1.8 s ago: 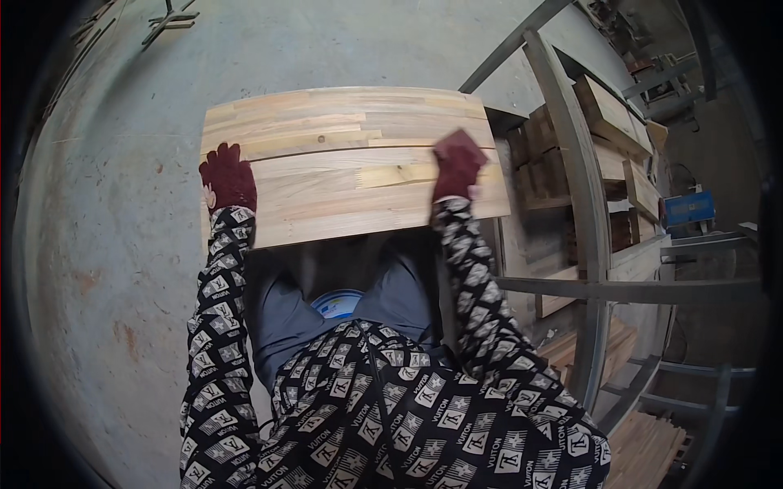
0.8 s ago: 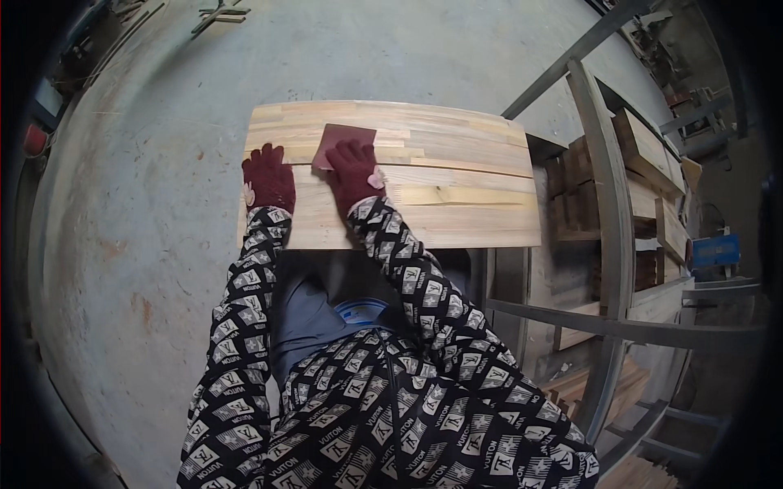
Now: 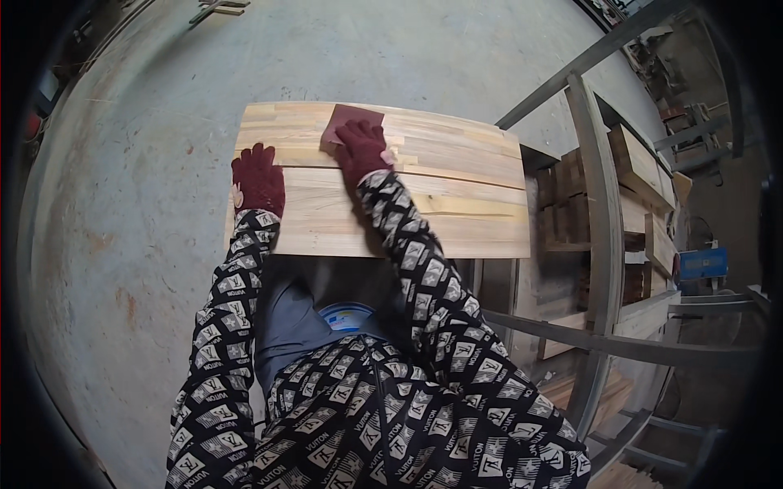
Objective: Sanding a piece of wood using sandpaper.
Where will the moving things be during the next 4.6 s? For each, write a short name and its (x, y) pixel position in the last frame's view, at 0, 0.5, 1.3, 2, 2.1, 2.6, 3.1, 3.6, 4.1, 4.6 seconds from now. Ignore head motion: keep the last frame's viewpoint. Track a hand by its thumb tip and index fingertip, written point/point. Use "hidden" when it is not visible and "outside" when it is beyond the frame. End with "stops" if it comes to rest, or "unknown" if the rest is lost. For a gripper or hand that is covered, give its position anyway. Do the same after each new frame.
reddish-brown sandpaper pad: (354, 128) (496, 152) (487, 167) (509, 177) (477, 169) (503, 197) (343, 228) (461, 207) (510, 195) (341, 174)
right hand: (348, 149)/(354, 132) (466, 151)/(478, 142) (465, 168)/(473, 164) (490, 173)/(497, 167) (460, 174)/(465, 167) (481, 201)/(489, 193) (350, 258)/(343, 234) (441, 222)/(448, 209) (490, 198)/(497, 190) (336, 204)/(336, 183)

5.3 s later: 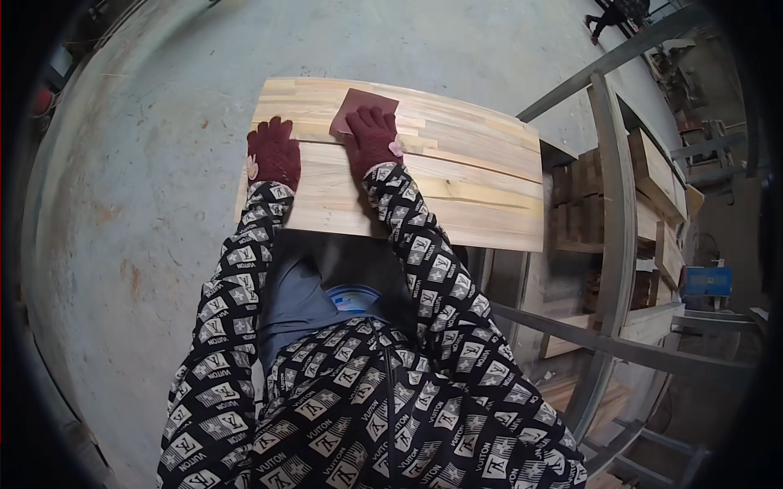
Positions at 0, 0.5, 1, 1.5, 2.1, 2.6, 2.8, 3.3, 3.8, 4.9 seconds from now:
reddish-brown sandpaper pad: (365, 115) (527, 146) (485, 110) (391, 158) (485, 182) (510, 221) (514, 210) (387, 171) (378, 203) (254, 132)
left hand: (293, 141)/(289, 123) (295, 141)/(290, 123) (295, 142)/(291, 124) (293, 141)/(289, 123) (292, 138)/(289, 120) (292, 139)/(289, 121) (291, 138)/(287, 119) (383, 202)/(389, 184) (374, 233)/(381, 220) (281, 132)/(280, 126)
right hand: (357, 139)/(358, 122) (504, 132)/(509, 130) (461, 114)/(472, 110) (386, 184)/(389, 164) (462, 192)/(466, 182) (490, 234)/(498, 219) (487, 215)/(495, 204) (371, 199)/(375, 175) (457, 175)/(463, 158) (447, 184)/(457, 167)

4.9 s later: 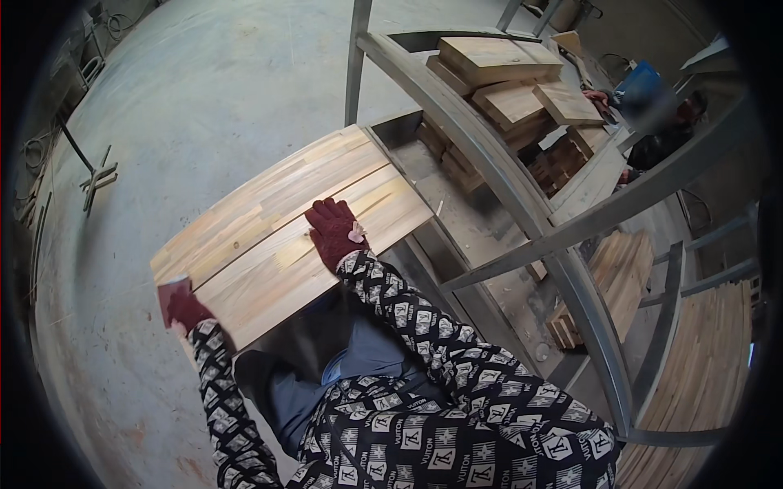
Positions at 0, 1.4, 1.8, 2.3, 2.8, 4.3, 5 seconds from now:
reddish-brown sandpaper pad: (176, 301) (168, 323) (291, 271) (193, 295) (218, 334) (162, 274) (216, 249)
left hand: (193, 287)/(189, 283) (184, 316)/(178, 308) (306, 290)/(300, 276) (207, 276)/(200, 273) (246, 340)/(235, 328) (181, 258)/(175, 257) (236, 256)/(231, 249)

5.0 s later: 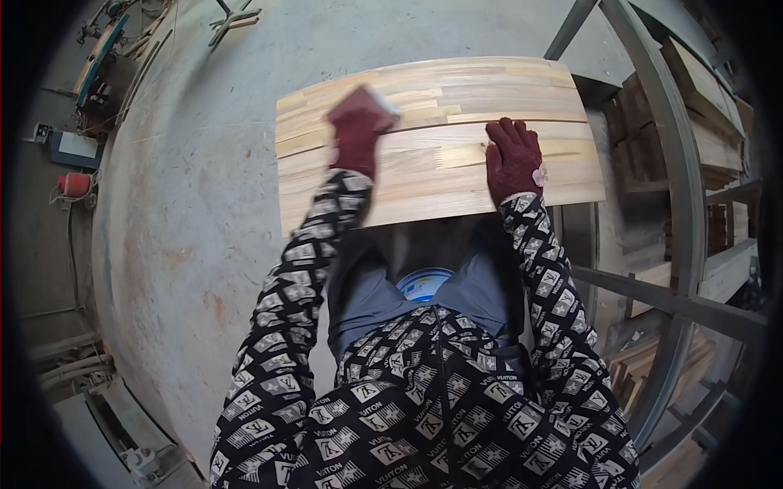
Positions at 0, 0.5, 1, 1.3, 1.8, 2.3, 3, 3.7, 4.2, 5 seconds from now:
reddish-brown sandpaper pad: (362, 112) (452, 151) (321, 158) (454, 181) (362, 177) (285, 173) (299, 160) (312, 142) (439, 139) (432, 129)
left hand: (381, 129)/(379, 120) (464, 182)/(465, 166) (341, 160)/(337, 154) (454, 215)/(462, 193) (380, 205)/(379, 184) (307, 180)/(307, 168) (318, 167)/(320, 156) (332, 151)/(335, 139) (440, 164)/(448, 148) (436, 152)/(443, 138)

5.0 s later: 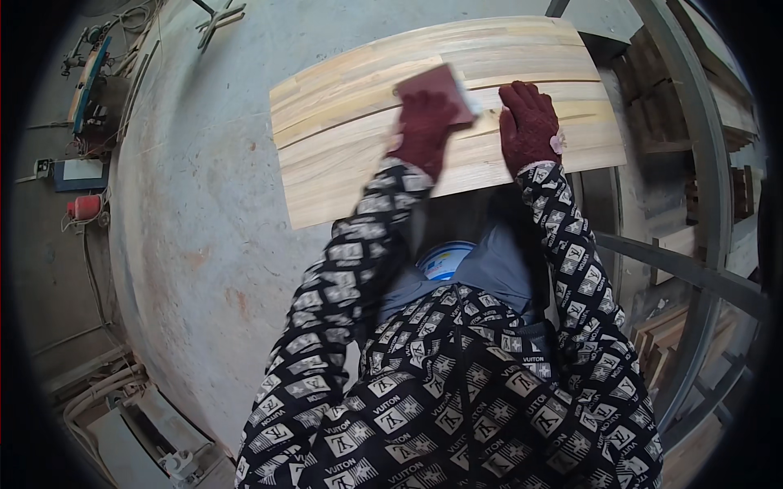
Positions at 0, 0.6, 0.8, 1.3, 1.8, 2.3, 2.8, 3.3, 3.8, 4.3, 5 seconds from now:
reddish-brown sandpaper pad: (436, 99) (438, 74) (410, 100) (436, 59) (280, 116) (410, 145) (448, 123) (291, 154) (376, 121) (453, 72) (436, 60)
left hand: (443, 123)/(449, 107) (456, 85)/(452, 73) (430, 125)/(430, 110) (442, 72)/(438, 63) (303, 105)/(300, 97) (420, 171)/(423, 153) (454, 141)/(452, 130) (321, 156)/(316, 147) (393, 144)/(394, 127) (462, 89)/(458, 82) (436, 72)/(434, 64)

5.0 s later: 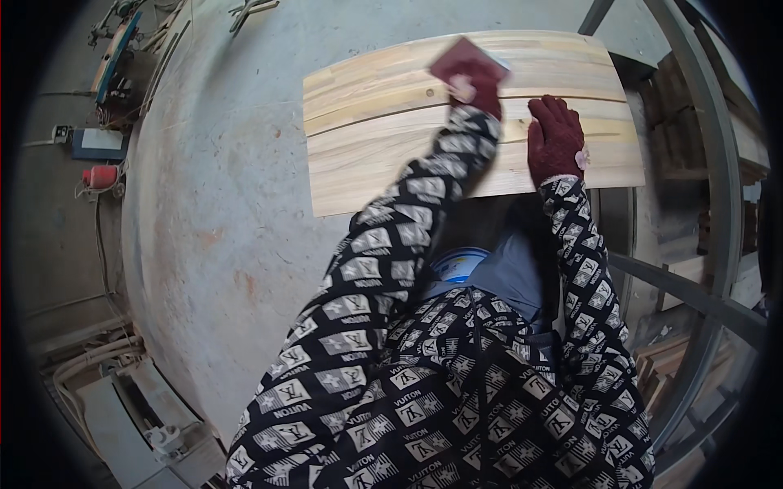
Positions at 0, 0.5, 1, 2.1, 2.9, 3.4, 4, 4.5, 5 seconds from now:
reddish-brown sandpaper pad: (469, 66) (316, 167) (415, 140) (579, 107) (593, 104) (558, 78) (467, 122) (461, 135) (620, 144)
left hand: (468, 78)/(466, 70) (344, 167)/(340, 159) (433, 164)/(431, 148) (367, 141)/(345, 132) (331, 154)/(319, 149) (340, 132)/(324, 120) stops
right hand: (538, 122)/(534, 101) (538, 119)/(535, 101) (542, 119)/(538, 104) (567, 113)/(569, 92) (574, 110)/(576, 93) (542, 102)/(543, 82) (471, 149)/(465, 126) (472, 152)/(464, 124) (600, 158)/(609, 139)

